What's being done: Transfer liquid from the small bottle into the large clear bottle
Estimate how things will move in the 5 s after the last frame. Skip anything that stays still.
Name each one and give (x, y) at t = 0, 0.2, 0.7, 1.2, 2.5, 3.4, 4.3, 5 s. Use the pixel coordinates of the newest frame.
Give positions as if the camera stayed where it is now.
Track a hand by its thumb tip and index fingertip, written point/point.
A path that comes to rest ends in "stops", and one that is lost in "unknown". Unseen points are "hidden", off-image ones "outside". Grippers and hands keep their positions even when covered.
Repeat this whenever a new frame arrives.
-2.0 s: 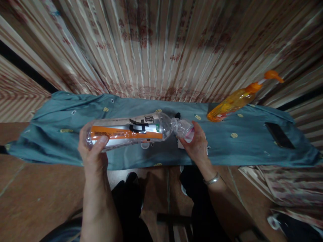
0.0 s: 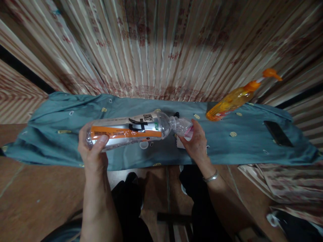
left hand: (108, 136)/(94, 123) (108, 136)/(95, 123) (109, 136)/(96, 122) (109, 135)/(98, 121) (109, 134)/(101, 120) (109, 134)/(101, 121) (109, 134)/(102, 122) (109, 134)/(99, 121)

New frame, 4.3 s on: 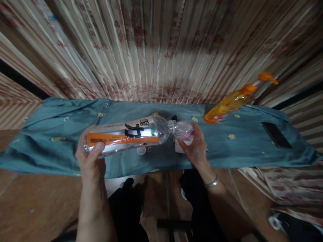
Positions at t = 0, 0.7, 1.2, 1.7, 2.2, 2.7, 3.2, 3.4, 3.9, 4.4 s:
left hand: (103, 142)/(97, 129) (104, 142)/(94, 129) (105, 143)/(93, 129) (105, 144)/(93, 130) (105, 145)/(90, 128) stops

